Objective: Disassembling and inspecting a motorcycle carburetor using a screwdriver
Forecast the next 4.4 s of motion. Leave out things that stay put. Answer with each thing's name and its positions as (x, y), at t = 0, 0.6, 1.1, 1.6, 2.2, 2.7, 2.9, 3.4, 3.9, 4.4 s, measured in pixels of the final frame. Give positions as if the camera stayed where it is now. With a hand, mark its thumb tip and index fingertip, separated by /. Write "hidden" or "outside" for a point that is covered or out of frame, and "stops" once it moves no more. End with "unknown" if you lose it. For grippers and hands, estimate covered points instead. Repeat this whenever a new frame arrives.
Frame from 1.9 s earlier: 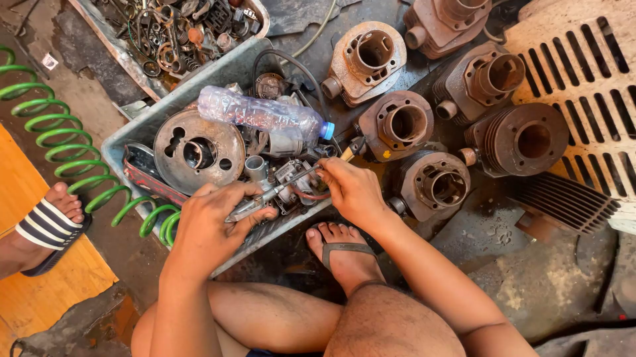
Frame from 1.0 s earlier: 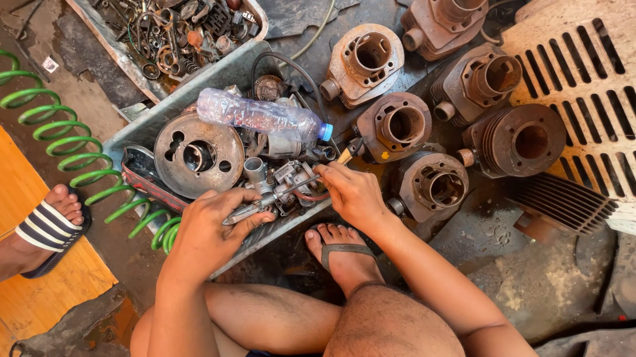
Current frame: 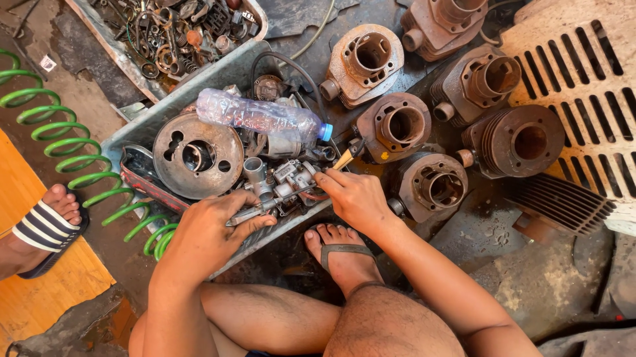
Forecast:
metal air blow gun on green coiled hose: (248, 213) (249, 213) (249, 215) (248, 216) (247, 216) (248, 216) (247, 212) (220, 199) (228, 207) (238, 214)
silver carburetor body: (294, 182) (294, 182) (294, 182) (293, 182) (292, 182) (293, 183) (292, 183) (293, 184) (305, 172) (290, 196)
thin red rubber tube: (312, 197) (313, 198) (311, 199) (308, 201) (307, 203) (307, 204) (304, 204) (302, 204) (315, 199) (303, 188)
left hand: (271, 218)/(261, 206) (272, 219)/(261, 208) (271, 221)/(261, 210) (267, 224)/(259, 211) (268, 223)/(258, 211) (268, 222)/(258, 211) (269, 217)/(258, 202) (240, 200)/(224, 190) (248, 209)/(235, 195) (271, 228)/(244, 198)
right hand: (328, 184)/(316, 178) (327, 186)/(316, 180) (326, 189)/(314, 184) (325, 191)/(313, 185) (324, 193)/(314, 188) (320, 191)/(316, 190) (311, 184)/(312, 178) (305, 182)/(305, 171) (324, 177)/(339, 160) (307, 203)/(313, 209)

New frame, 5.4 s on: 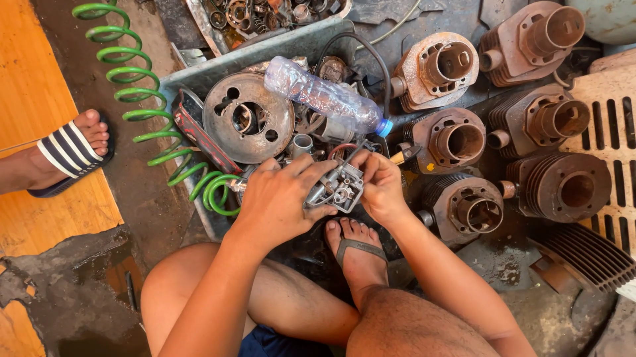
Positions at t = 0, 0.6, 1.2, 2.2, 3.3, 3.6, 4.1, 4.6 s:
metal air blow gun on green coiled hose: (316, 190) (301, 186) (306, 186) (322, 179) (287, 162) (281, 164) (289, 167) (291, 168)
left hand: (333, 212)/(332, 163) (319, 206)/(317, 164) (319, 207)/(316, 166) (328, 200)/(319, 163) (307, 170)/(299, 159) (294, 179)/(287, 163) (307, 180)/(297, 164) (307, 179)/(297, 163)
right hand: (346, 180)/(370, 184) (353, 178)/(357, 173) (378, 154)/(376, 155) (340, 183)/(340, 163) (342, 175)/(329, 162) stops

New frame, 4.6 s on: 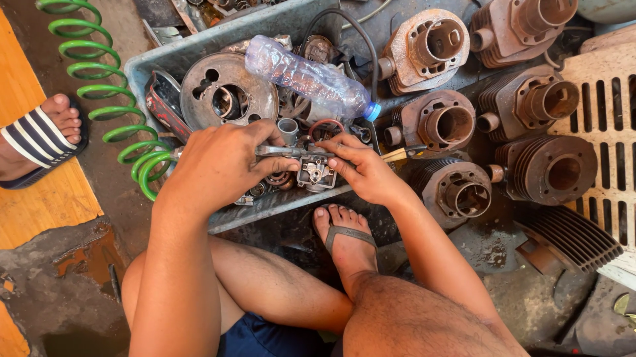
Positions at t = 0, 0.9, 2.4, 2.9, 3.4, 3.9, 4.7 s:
metal air blow gun on green coiled hose: (270, 152) (273, 152) (287, 167) (287, 167) (287, 167) (274, 176) (277, 178)
left hand: (288, 164)/(277, 147) (291, 166)/(277, 150) (311, 185)/(279, 157) (311, 186)/(276, 158) (312, 186)/(278, 157) (316, 192)/(284, 163) (314, 190)/(284, 166)

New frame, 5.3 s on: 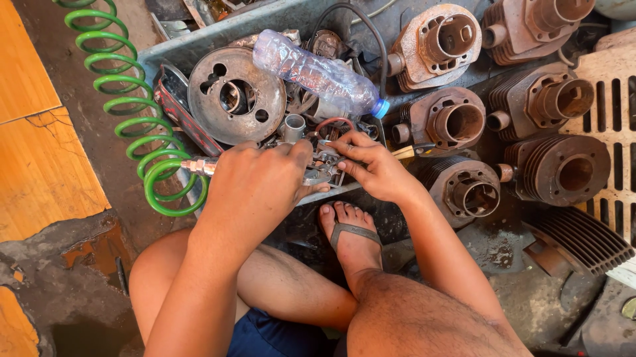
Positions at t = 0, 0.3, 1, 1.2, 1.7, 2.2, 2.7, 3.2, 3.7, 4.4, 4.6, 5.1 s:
metal air blow gun on green coiled hose: (288, 175) (288, 175) (287, 175) (287, 175) (287, 175) (283, 173) (283, 174) (287, 176) (286, 176) (286, 175) (286, 175) (251, 144)
left hand: (324, 188)/(294, 161) (324, 186)/(295, 162) (324, 189)/(294, 162) (325, 189)/(295, 161) (324, 189)/(294, 162) (323, 191)/(289, 161) (324, 189)/(291, 163) (323, 186)/(292, 164) (324, 186)/(291, 163) (321, 187)/(292, 163) (323, 189)/(292, 163) (273, 145)/(254, 118)

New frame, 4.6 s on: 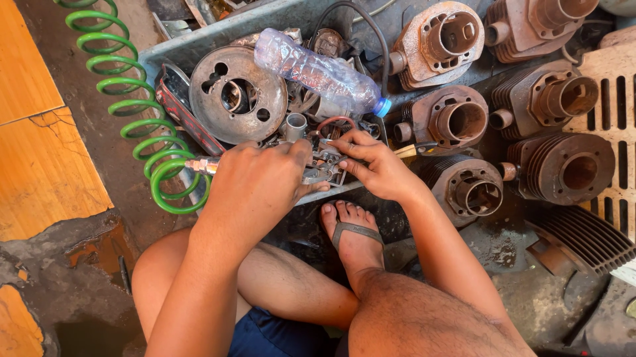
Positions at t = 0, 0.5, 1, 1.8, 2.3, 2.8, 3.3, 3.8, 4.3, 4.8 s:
metal air blow gun on green coiled hose: (288, 174) (253, 143) (260, 154) (225, 173) stops
silver carburetor body: (327, 167) (323, 167) (321, 169) (352, 168) (366, 173) (368, 170) (370, 158) (359, 157) (353, 155) (352, 154)
thin red rubber tube: (337, 119) (338, 120) (339, 126) (407, 124) (441, 131) (488, 132) (497, 137) (460, 134) (446, 131) (440, 120)
left hand: (325, 188)/(294, 162) (275, 143)/(255, 116) (260, 174)/(261, 133) (373, 200)/(341, 128) (390, 196)/(366, 155) (375, 196)/(366, 154) (377, 163)/(375, 161) (350, 148)/(359, 166) (346, 158)/(354, 163) (353, 160)/(358, 167)
right hand: (339, 161)/(328, 144) (337, 166)/(328, 148) (333, 176)/(336, 160) (362, 176)/(377, 166) (415, 184)/(408, 165) (560, 161)/(534, 153) (513, 175)/(493, 170) (462, 160)/(485, 145) (472, 152)/(474, 144) (441, 149)/(485, 133)

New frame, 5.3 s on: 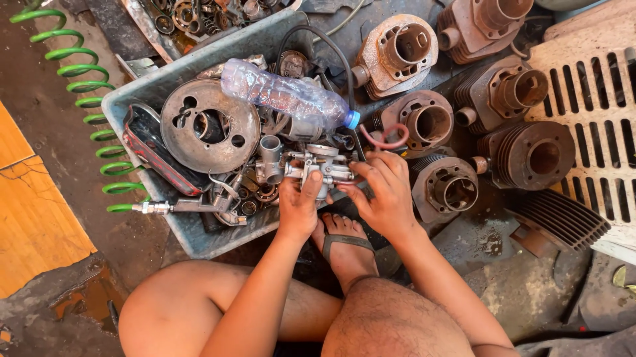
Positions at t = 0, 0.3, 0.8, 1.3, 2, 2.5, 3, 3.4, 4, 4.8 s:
silver carburetor body: (318, 170) (314, 170) (319, 172) (316, 171) (318, 174) (303, 159) (316, 162) (313, 161) (307, 165) (312, 169)
thin red rubber tube: (386, 143) (366, 173) (391, 154) (338, 185) (340, 207) (391, 151) stops
left hand: (321, 172)/(326, 167) (310, 171)/(316, 172) (314, 168)/(322, 186) (312, 169)/(316, 180) (309, 177)/(315, 183) (298, 165)/(312, 168) (322, 170)/(321, 166) (320, 171)/(317, 163) (331, 179)/(296, 159) (326, 180)/(315, 160)
right hand: (342, 185)/(352, 163) (340, 189)/(340, 200) (343, 192)/(352, 195) (348, 182)/(350, 205) (352, 189)/(354, 212) (367, 184)/(391, 192) (337, 183)/(361, 198) (336, 172)/(358, 193) (376, 170)/(403, 173) (358, 180)/(393, 180)

